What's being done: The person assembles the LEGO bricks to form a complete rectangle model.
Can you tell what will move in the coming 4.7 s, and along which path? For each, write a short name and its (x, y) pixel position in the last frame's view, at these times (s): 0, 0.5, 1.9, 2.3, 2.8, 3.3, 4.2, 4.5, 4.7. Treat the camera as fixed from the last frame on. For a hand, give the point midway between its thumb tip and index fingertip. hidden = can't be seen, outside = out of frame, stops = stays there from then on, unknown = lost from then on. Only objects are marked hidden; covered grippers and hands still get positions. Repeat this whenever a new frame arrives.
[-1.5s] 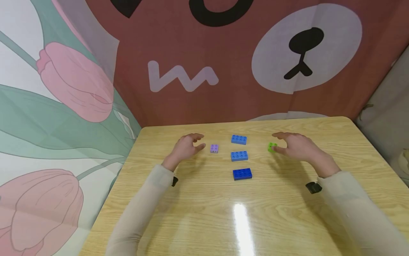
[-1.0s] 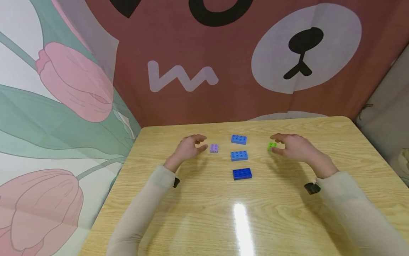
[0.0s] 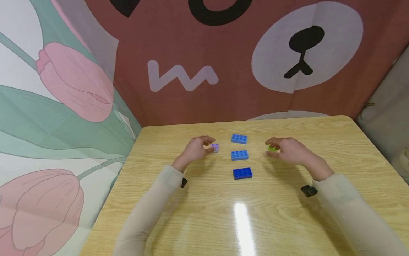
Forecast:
dark blue 2x4 brick: (243, 173) (243, 173) (243, 173) (243, 173) (243, 173) (242, 173) (246, 169) (249, 168) (251, 167)
left hand: (217, 145) (221, 147) (231, 152) (233, 153) (236, 153) (237, 155) (234, 156) stops
right hand: (268, 149) (264, 152) (255, 162) (252, 165) (249, 168) (249, 172) (253, 170) (256, 168) (258, 166)

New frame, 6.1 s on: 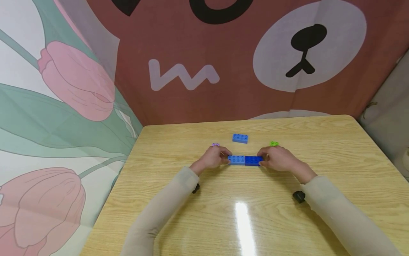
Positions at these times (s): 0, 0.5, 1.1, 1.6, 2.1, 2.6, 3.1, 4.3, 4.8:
right hand: (261, 161) (260, 161) (258, 154) (255, 146) (251, 139) (250, 137) (249, 136) (245, 138) (246, 138)

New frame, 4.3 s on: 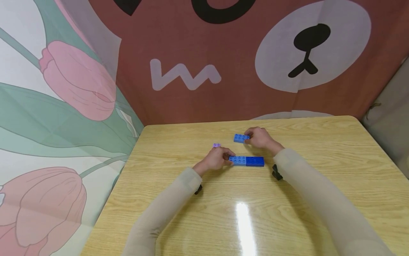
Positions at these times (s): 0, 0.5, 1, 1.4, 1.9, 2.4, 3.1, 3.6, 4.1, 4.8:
light blue 2x4 brick: (242, 139) (243, 138) (245, 139) (246, 139) (247, 140) (248, 142) (248, 149) (248, 154) (247, 157) (246, 158)
right hand: (246, 138) (247, 139) (249, 139) (251, 140) (252, 141) (253, 143) (252, 149) (253, 155) (251, 158) (251, 159)

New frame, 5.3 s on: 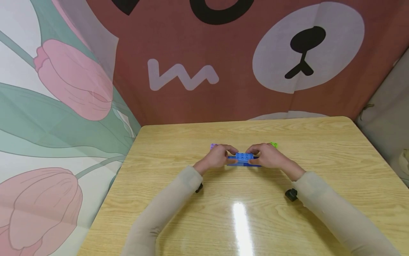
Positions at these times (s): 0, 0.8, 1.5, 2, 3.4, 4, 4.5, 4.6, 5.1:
right hand: (249, 159) (248, 159) (250, 158) (250, 158) (250, 159) (249, 159) (252, 154) (253, 153) (260, 148)

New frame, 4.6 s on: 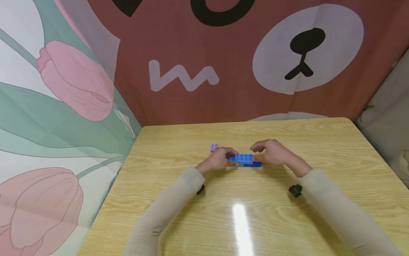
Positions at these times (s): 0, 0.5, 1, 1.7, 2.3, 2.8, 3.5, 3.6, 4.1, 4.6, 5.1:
small lime green brick: (274, 146) (274, 146) (274, 146) (274, 146) (273, 146) (273, 146) (270, 146) (269, 146) (263, 151) (259, 156) (257, 158)
right hand: (253, 154) (260, 149) (267, 145) (273, 144) (273, 146) (273, 146) (270, 146) (269, 147) (263, 151) (259, 156) (257, 159)

